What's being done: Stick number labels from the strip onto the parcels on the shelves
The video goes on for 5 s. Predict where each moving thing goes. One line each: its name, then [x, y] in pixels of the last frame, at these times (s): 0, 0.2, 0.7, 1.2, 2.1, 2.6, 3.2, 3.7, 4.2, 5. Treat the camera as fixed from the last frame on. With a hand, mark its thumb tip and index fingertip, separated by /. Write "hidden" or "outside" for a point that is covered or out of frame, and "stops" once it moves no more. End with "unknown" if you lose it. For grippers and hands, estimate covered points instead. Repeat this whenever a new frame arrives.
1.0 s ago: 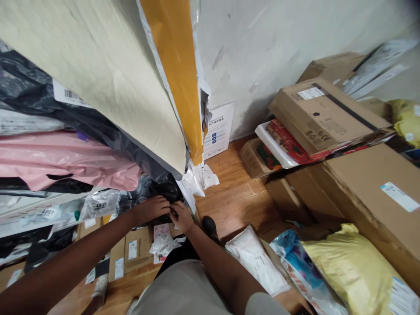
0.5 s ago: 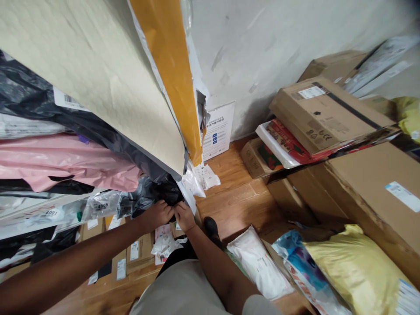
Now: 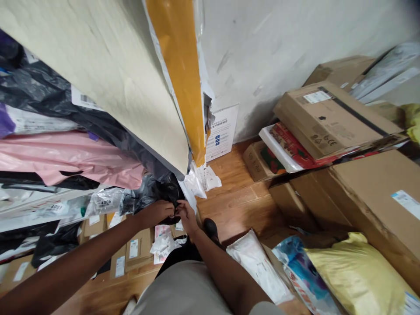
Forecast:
right hand: [178, 211]/[175, 204] [174, 213]/[170, 212] [174, 210]/[170, 212] [172, 210]/[170, 212] [174, 213]/[172, 214] [174, 211]/[174, 213] [177, 209]/[177, 211] [178, 211]/[177, 210] stops

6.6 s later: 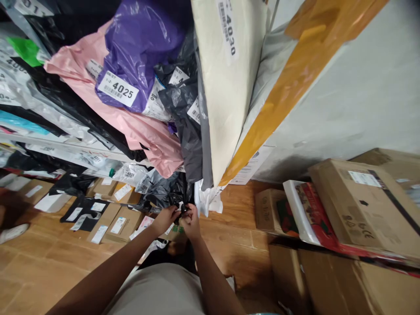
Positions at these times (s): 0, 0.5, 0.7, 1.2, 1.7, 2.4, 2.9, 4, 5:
black plastic parcel: [182, 192] [180, 190] [181, 191] [182, 193] [181, 191] [182, 191] [181, 191] [180, 201] [186, 197]
small white number label: [180, 206] [181, 206] [181, 205] [173, 203] [176, 204] [179, 206] [171, 207] [137, 178] [164, 214]
left hand: [178, 211]/[178, 215] [176, 211]/[177, 213] [175, 210]/[174, 212] [165, 208]/[165, 206] [174, 207]/[169, 208] [181, 204]/[173, 209] [171, 205]/[168, 209] [136, 173]/[139, 168] [157, 203]/[160, 205]
right hand: [182, 216]/[185, 205] [181, 210]/[178, 215] [181, 210]/[179, 214] [180, 208]/[177, 209] [174, 207]/[176, 205] [178, 206]/[179, 211] [176, 207]/[178, 211] [187, 217]/[187, 201] [165, 216]/[166, 216]

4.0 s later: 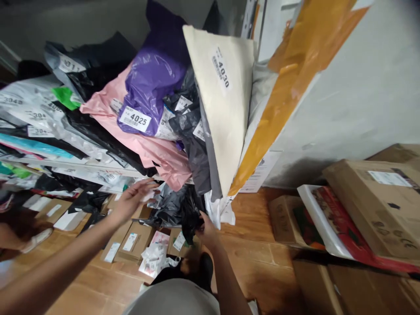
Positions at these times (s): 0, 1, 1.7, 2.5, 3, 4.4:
gray plastic parcel: [167, 207] [167, 207] [168, 197] stops
small white number label: [150, 192] [176, 227] [180, 207] hidden hidden [166, 206]
left hand: [149, 187]/[151, 183] [168, 215]/[171, 217] [157, 204]/[170, 203] [157, 201]/[164, 197] [158, 201]/[164, 197] [166, 202]/[168, 201]
right hand: [199, 229]/[198, 212] [177, 228]/[178, 229] [179, 204]/[183, 211] unknown

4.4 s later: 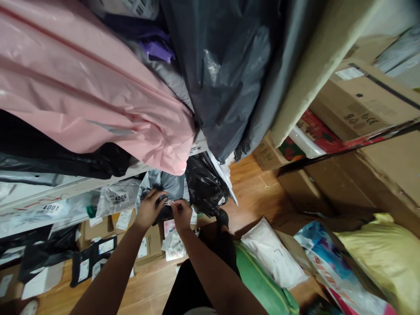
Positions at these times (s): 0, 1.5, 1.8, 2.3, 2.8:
right hand: [172, 201]/[173, 207] [173, 200]/[182, 204] [173, 197]/[181, 202] [175, 195]/[182, 199] [172, 198]/[182, 196]

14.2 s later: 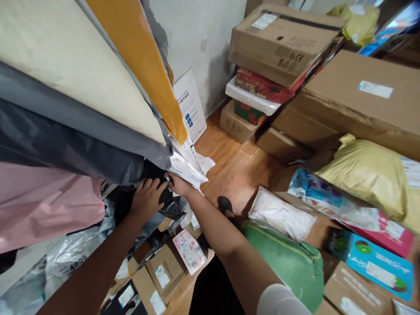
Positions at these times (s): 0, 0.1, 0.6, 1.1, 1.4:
left hand: [161, 198]/[166, 183] [162, 198]/[167, 179] [156, 201]/[160, 188] [156, 202]/[161, 192] [155, 203]/[162, 194]

